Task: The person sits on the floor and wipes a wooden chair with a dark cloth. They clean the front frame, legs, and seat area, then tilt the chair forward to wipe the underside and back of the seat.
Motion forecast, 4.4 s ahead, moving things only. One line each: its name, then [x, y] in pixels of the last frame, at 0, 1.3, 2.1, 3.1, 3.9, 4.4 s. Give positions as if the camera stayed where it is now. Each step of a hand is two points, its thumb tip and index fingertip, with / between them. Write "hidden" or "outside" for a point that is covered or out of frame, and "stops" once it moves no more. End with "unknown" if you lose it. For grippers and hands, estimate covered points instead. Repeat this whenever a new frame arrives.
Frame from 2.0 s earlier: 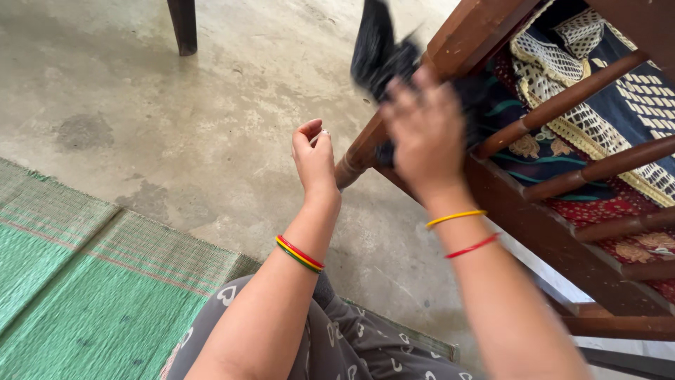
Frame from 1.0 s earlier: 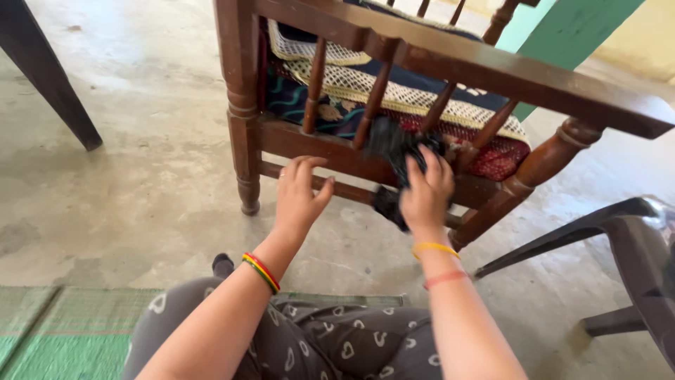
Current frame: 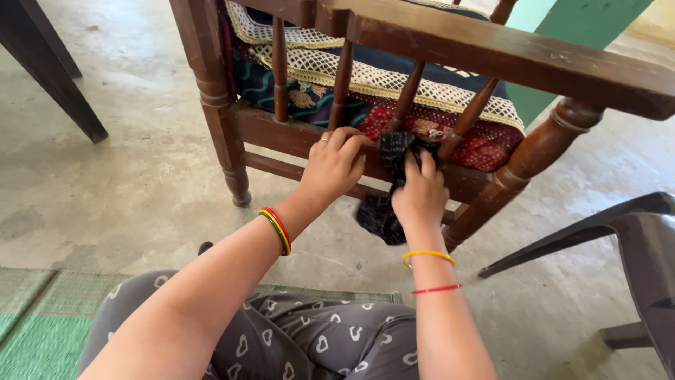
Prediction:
dark patterned cloth: [394, 177] [394, 214] [392, 183] [346, 206] [340, 166] [330, 195]
left hand: [361, 159]/[367, 142] [326, 176]/[324, 160] [333, 207]/[333, 192] [311, 192]/[308, 172] [275, 198]/[274, 170] [275, 189]/[270, 161]
right hand: [408, 187]/[408, 154] [403, 219]/[404, 196] [403, 207]/[400, 181] [360, 178]/[348, 134] [350, 166]/[338, 134] [353, 167]/[350, 127]

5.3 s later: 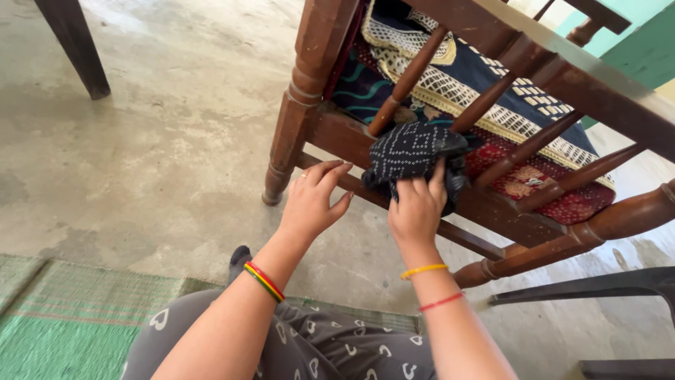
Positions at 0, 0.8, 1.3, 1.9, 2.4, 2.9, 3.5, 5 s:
dark patterned cloth: [417, 154] [390, 159] [420, 147] [394, 131] [361, 101] [422, 115] [526, 166] [562, 182]
left hand: [349, 194]/[348, 165] [342, 188]/[339, 165] [331, 179]/[328, 159] [325, 172]/[319, 152] [314, 162]/[303, 138] [339, 181]/[333, 156] [467, 196]/[478, 172] [521, 122]/[511, 112]
right hand: [396, 197]/[394, 182] [388, 187]/[377, 157] [383, 174]/[384, 147] [356, 160]/[380, 120] [362, 149]/[352, 116] [443, 134]/[434, 121] [548, 167]/[544, 157] [559, 171]/[621, 156]

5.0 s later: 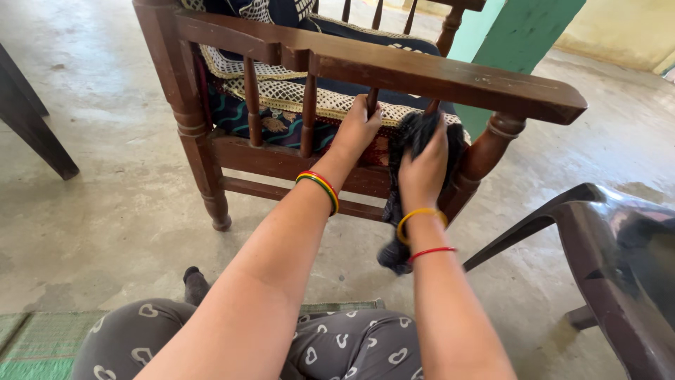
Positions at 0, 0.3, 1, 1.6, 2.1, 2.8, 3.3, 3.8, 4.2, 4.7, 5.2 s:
dark patterned cloth: [417, 148] [383, 231] [386, 231] [425, 196] [445, 179] [407, 209] [291, 202] [319, 208] [190, 135] [214, 207] [201, 188]
left hand: [381, 110]/[374, 105] [383, 111]/[376, 108] [379, 115]/[371, 108] [367, 127]/[359, 115] [369, 128]/[362, 116] [312, 204]/[313, 182] [235, 192]/[228, 176] [195, 173]/[197, 170] [157, 172]/[164, 165] [154, 179]/[160, 171] [150, 177]/[154, 172]
right hand: [414, 140]/[447, 114] [400, 240]/[394, 213] [406, 225]/[398, 208] [444, 187]/[473, 162] [412, 151]/[428, 119] [391, 223]/[399, 207] [243, 206]/[236, 188] [310, 221]/[303, 205] [207, 140]/[184, 130] [221, 230]/[213, 227] [190, 214]/[181, 202]

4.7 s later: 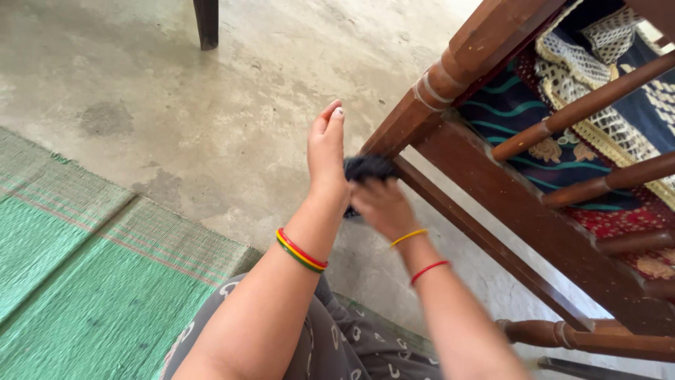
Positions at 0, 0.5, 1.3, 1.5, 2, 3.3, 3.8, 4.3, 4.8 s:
dark patterned cloth: [366, 172] [370, 147] [381, 142] [404, 114] [373, 142] [366, 153] [438, 132] [441, 212] [468, 224]
left hand: [336, 113]/[340, 104] [337, 111]/[335, 103] [353, 114]/[351, 103] [356, 116]/[354, 104] [349, 113]/[346, 102] [341, 115]/[348, 115] [376, 125]/[375, 115] [434, 190]/[436, 187] [439, 184]/[449, 180]
right hand: [361, 203]/[352, 194] [343, 170]/[339, 150] [364, 171]/[364, 171] [398, 129]/[399, 129] [346, 167]/[343, 159] [358, 180]/[353, 179] [460, 138]/[454, 137] [455, 229]/[470, 185] [507, 187]/[522, 169]

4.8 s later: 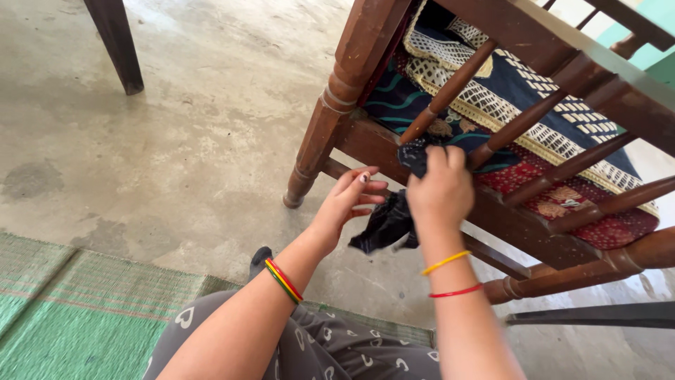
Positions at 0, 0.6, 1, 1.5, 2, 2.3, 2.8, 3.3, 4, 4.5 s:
dark patterned cloth: [399, 206] [403, 207] [404, 215] [398, 219] [354, 220] [353, 233] [385, 241] [413, 231] [396, 223] [386, 222]
left hand: [363, 176]/[376, 171] [366, 186]/[372, 183] [365, 187]/[370, 187] [366, 184]/[369, 176] [353, 188]/[360, 179] [355, 187]/[365, 177] [386, 223]/[390, 203] [369, 187]/[368, 173] [365, 182]/[363, 172] [363, 178]/[361, 173]
right hand: [422, 167]/[429, 149] [420, 182]/[425, 149] [425, 186]/[422, 155] [420, 200]/[406, 174] [378, 223]/[389, 210] [373, 227]/[384, 219] [400, 188]/[412, 177] [427, 166]/[415, 148] [418, 154]/[419, 145] [420, 161]/[419, 143]

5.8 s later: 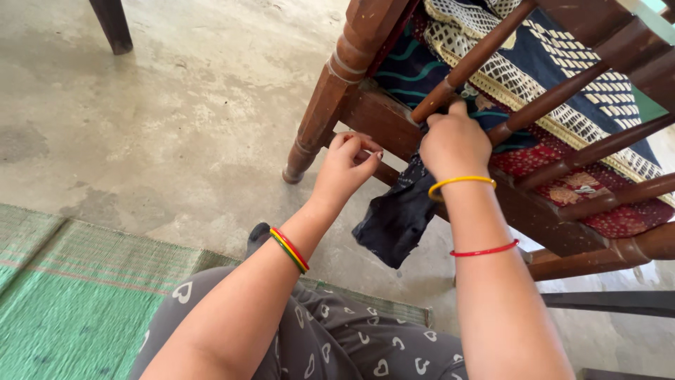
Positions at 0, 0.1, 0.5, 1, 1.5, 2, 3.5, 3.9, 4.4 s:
dark patterned cloth: [403, 209] [400, 202] [393, 209] [390, 221] [381, 248] [348, 207] [484, 285] [483, 282] [476, 278]
left hand: [378, 155]/[375, 150] [378, 156]/[374, 153] [381, 158]/[379, 153] [380, 168]/[377, 162] [373, 157]/[370, 150] [361, 157]/[358, 153] [396, 220]/[396, 213] [386, 234]/[387, 225] [385, 226]/[386, 220]
right hand: [434, 128]/[429, 123] [438, 128]/[432, 116] [428, 133]/[428, 125] [429, 141]/[427, 133] [410, 201]/[410, 175] [374, 180]/[376, 156] [520, 277]/[538, 249] [521, 263]/[535, 241] [518, 256]/[535, 237]

